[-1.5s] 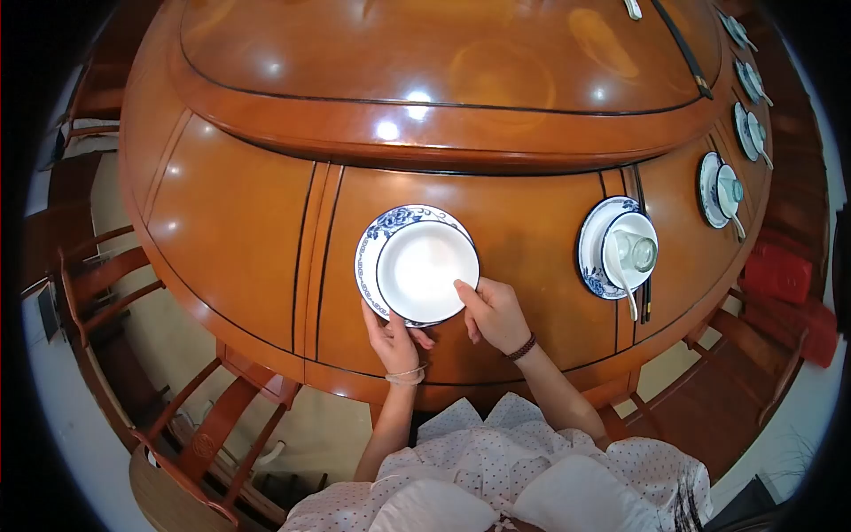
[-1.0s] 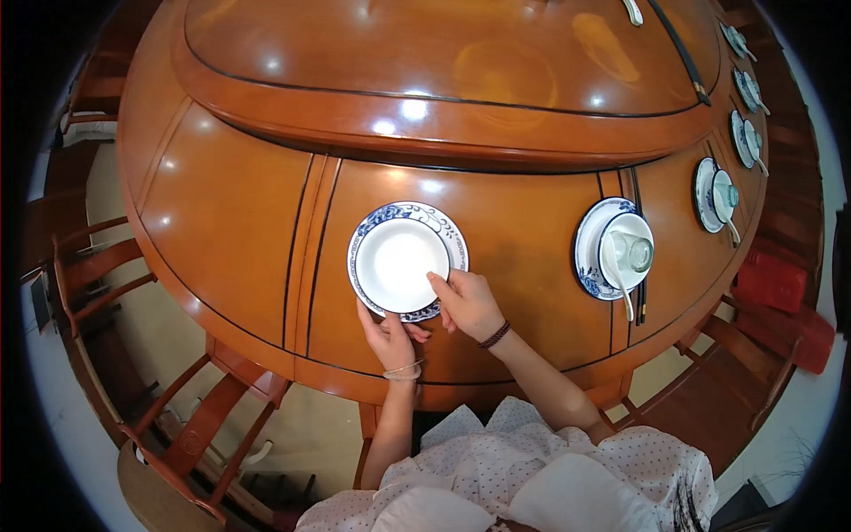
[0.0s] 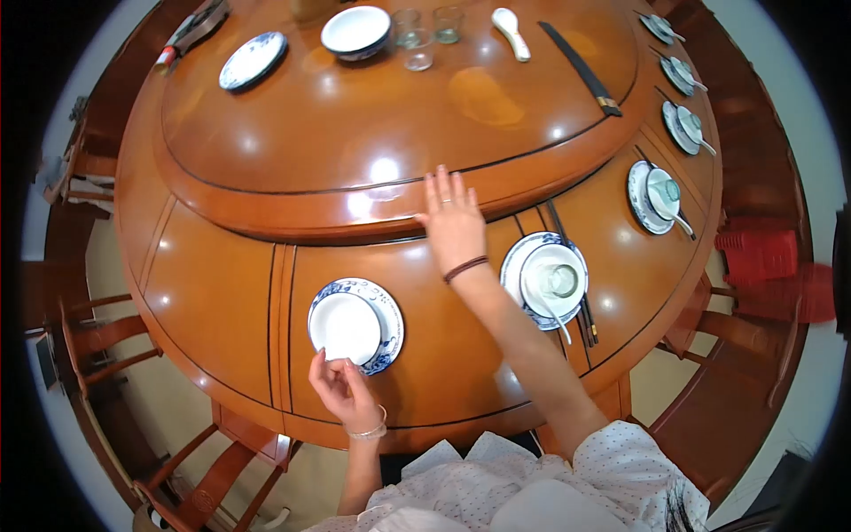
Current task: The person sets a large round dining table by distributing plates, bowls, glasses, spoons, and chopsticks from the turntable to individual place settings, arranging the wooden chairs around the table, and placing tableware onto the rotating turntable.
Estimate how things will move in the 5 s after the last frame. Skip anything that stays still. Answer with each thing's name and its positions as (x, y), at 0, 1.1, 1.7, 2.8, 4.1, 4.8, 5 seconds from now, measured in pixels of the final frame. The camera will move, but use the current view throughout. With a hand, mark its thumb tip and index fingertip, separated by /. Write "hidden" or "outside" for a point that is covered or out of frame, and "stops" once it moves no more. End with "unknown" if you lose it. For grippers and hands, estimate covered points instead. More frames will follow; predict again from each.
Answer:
round wooden turntable: (392, 86) (466, 96) (435, 94) (348, 152) stops
clear drinking glass: (418, 51) (418, 51) (418, 51) (266, 109) (343, 334) stops
white ceramic spoon: (511, 31) (457, 41) (429, 45) (406, 53) (333, 354) (326, 342) (329, 343)
left hand: (347, 364)/(320, 349) (464, 61)/(437, 56) (425, 62)/(403, 60) (286, 108)/(285, 94) (310, 382)/(308, 358) (325, 359)/(324, 363) (328, 359)/(324, 365)
right hand: (419, 216)/(434, 175) (513, 160)/(533, 135) (474, 166)/(493, 133) (393, 67)/(421, 69) (346, 397)/(337, 402) (426, 207)/(451, 179) (421, 177)/(456, 155)

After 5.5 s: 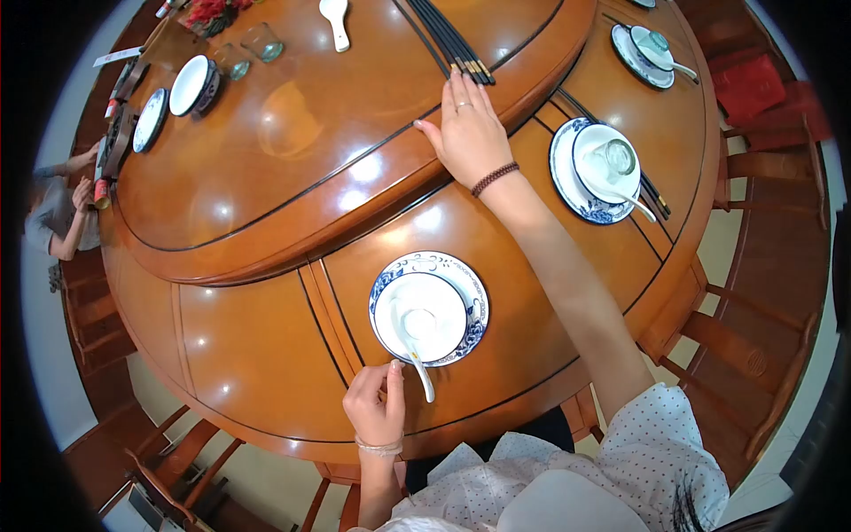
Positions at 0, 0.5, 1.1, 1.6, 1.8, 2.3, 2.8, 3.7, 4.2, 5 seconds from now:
pair of black chopsticks: (423, 37) (432, 73) (440, 189) (453, 285) (453, 284) (453, 292) (459, 298) stops
blue-patterned plate: (150, 120) (150, 120) (150, 120) (150, 120) (150, 120) (150, 120) (150, 120) (150, 120) (149, 122) (123, 173)
white bowl with blue rim: (193, 85) (193, 85) (193, 85) (193, 85) (193, 85) (193, 85) (193, 85) (193, 85) (192, 86) (208, 210)
left hand: (396, 367)/(396, 371) (417, 359)/(421, 361) (504, 382)/(512, 365) (498, 381)/(505, 375) (496, 383)/(507, 378) (491, 380)/(507, 380) (486, 398)/(488, 390) (136, 184)/(138, 184) (136, 140)/(143, 153) (124, 187)/(123, 185)
right hand: (420, 122)/(452, 81) (446, 128)/(461, 103) (498, 257)/(484, 240) (493, 355)/(486, 335) (489, 352)/(484, 345) (479, 346)/(489, 350) (489, 338)/(505, 343) (194, 122)/(212, 128) (189, 96)/(210, 98) (152, 101)/(164, 116)

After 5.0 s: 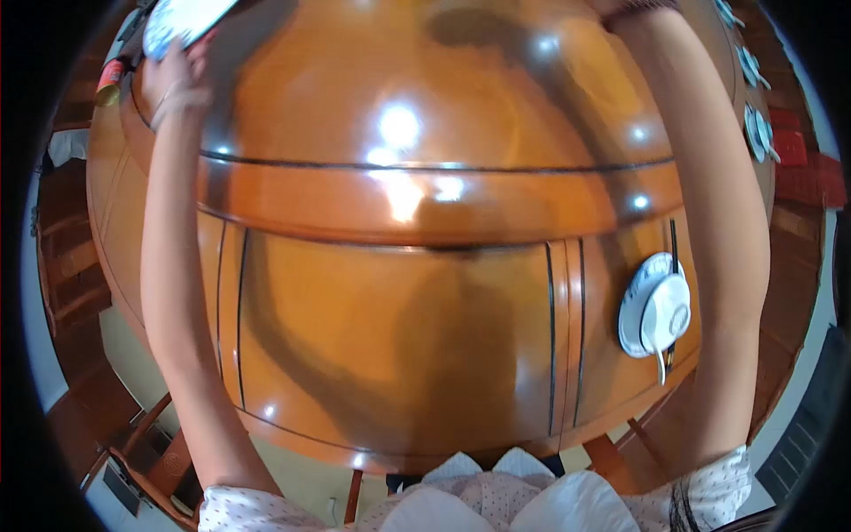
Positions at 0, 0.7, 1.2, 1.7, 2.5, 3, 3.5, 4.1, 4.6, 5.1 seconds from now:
round wooden turntable: (419, 60) (419, 60) (419, 60) (419, 60) (438, 15) (459, 56) stops
blue-patterned plate: (186, 16) (446, 365) (439, 344) stops
white bowl with blue rim: (529, 118) (586, 392) (452, 362) (439, 357) stops
greenish drinking glass: outside outside outside outside outside outside outside (532, 100) (425, 384) (433, 366)
white ceramic spoon: outside outside outside outside outside outside outside (611, 6) (528, 331) (472, 395)
left hand: (183, 35)/(179, 34) (417, 409)/(382, 379) (419, 392)/(379, 369) (397, 408)/(362, 383) (392, 16)/(363, 11) outside outside (527, 138)/(491, 59) (442, 394)/(427, 367) (449, 400)/(419, 374)
right hand: outside (604, 401)/(588, 423) (489, 378)/(489, 392) (474, 376)/(482, 390) (515, 140)/(566, 98) (549, 62)/(549, 68) (562, 1)/(580, 24) (606, 21)/(595, 42) (537, 392)/(524, 388) (498, 440)/(489, 441)

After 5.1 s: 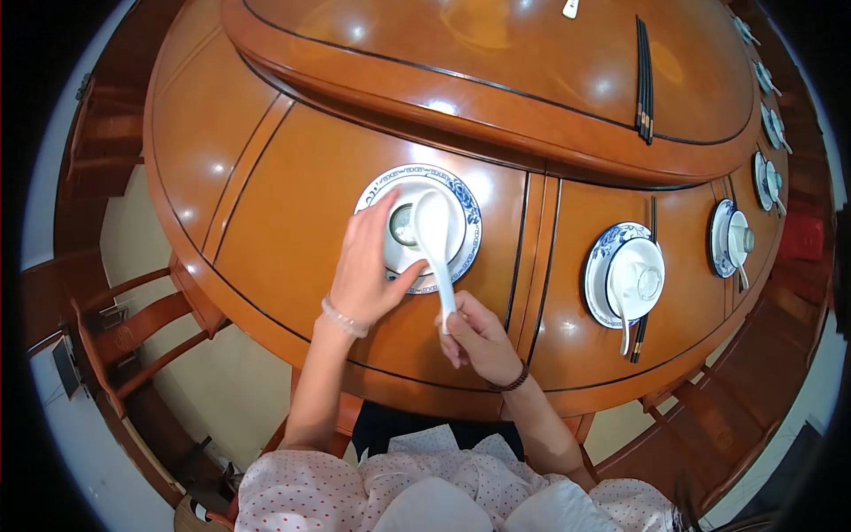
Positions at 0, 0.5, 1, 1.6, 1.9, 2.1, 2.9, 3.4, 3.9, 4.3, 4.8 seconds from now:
white ceramic spoon: (436, 249) (366, 260) (387, 256) stops
pair of black chopsticks: hidden hidden (651, 75) (651, 81) (648, 82) (637, 99) (610, 134) (490, 242) (462, 254) (459, 243) (458, 243)
left hand: (414, 254)/(398, 193) (383, 279)/(393, 286) (401, 274)/(389, 302) (409, 273)/(402, 280) (541, 279)/(538, 277) (557, 198)/(561, 205) (578, 191)/(588, 202) (465, 345)/(481, 342) (440, 346)/(456, 342) (440, 335)/(455, 330) (436, 334)/(449, 331)
right hand: (448, 315)/(439, 320) (402, 316)/(415, 317) (612, 147)/(637, 130) (587, 135)/(635, 125) (589, 136)/(628, 125) (586, 169)/(615, 151) (602, 171)/(598, 167) (479, 287)/(473, 281) (452, 297)/(457, 308) (446, 286)/(459, 301) (446, 282)/(456, 306)

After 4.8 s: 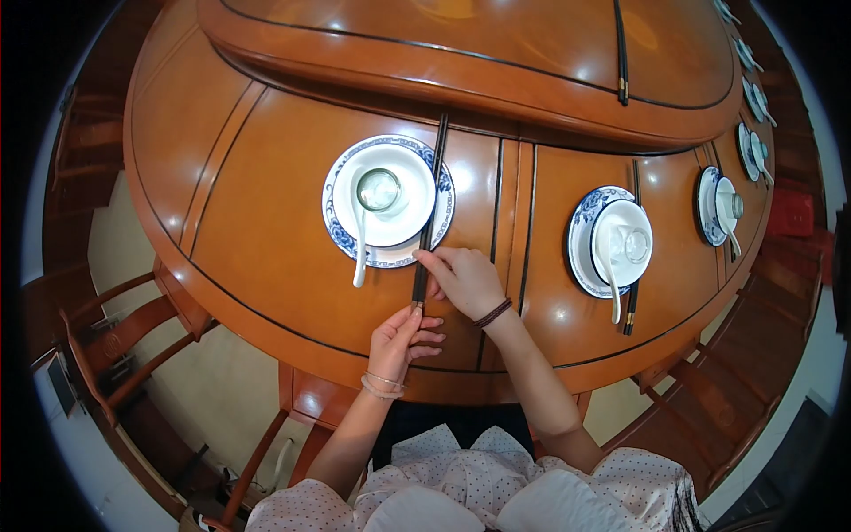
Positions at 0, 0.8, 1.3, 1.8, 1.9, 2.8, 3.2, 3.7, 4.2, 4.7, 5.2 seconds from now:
round wooden turntable: (479, 29) (479, 29) (479, 29) (479, 29) (479, 29) (479, 29) (479, 29) (479, 29) (479, 29) outside outside
blue-patterned plate: hidden hidden outside outside outside (158, 85) (176, 112) (201, 115) (208, 115) stops
white bowl with blue rim: hidden outside outside outside outside (232, 10) (181, 90) (194, 112) stops
left hand: (412, 310)/(427, 307) (243, 275)/(260, 294) outside outside outside (149, 123)/(152, 118) (171, 143)/(176, 141) (185, 151)/(188, 146) (183, 151)/(184, 142) (140, 84)/(133, 71) outside
right hand: (419, 252)/(432, 279) (419, 69)/(438, 43) (286, 4)/outside outside outside (231, 22)/(224, 43) (184, 99)/(182, 126) (199, 123)/(199, 148) (195, 122)/(200, 146) (275, 38)/(289, 14) (242, 43)/(261, 24)

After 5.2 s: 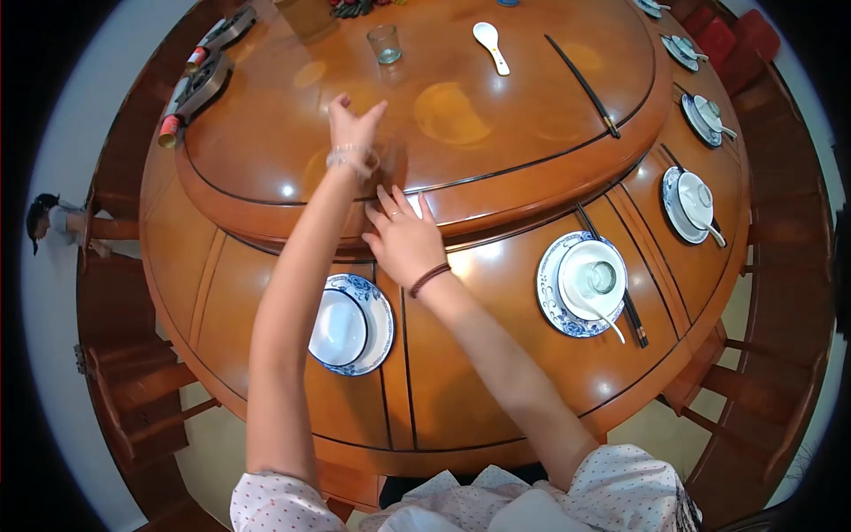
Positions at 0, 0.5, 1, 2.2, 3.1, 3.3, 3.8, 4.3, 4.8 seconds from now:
round wooden turntable: (419, 86) (412, 120) (412, 120) (412, 120) (412, 120) (402, 140) (392, 122) (407, 106) (399, 103)
greenish drinking glass: (386, 45) (362, 48) (355, 60) (320, 331) stops
white ceramic spoon: (491, 45) (466, 47) (451, 57) (347, 346) (305, 344) (309, 340) (316, 349) (311, 358) (311, 358)
pair of black chopsticks: (584, 85) (584, 85) (584, 85) (584, 85) (584, 85) (584, 85) (584, 85) (584, 85) (448, 140)
left hand: (382, 101)/(343, 95) (379, 60)/(330, 64) (373, 55)/(335, 64) (338, 347)/(313, 310) (306, 353)/(318, 373) (312, 352)/(314, 370) (324, 359)/(313, 368) (376, 293)/(373, 276) (423, 244)/(442, 249)
right hand: (367, 234)/(372, 207) (454, 74)/(484, 72) (438, 74)/(457, 74) (357, 384)/(353, 392) (357, 342)/(359, 328) (436, 248)/(432, 208) (443, 247)/(433, 197) (394, 234)/(395, 232) (437, 225)/(438, 197)

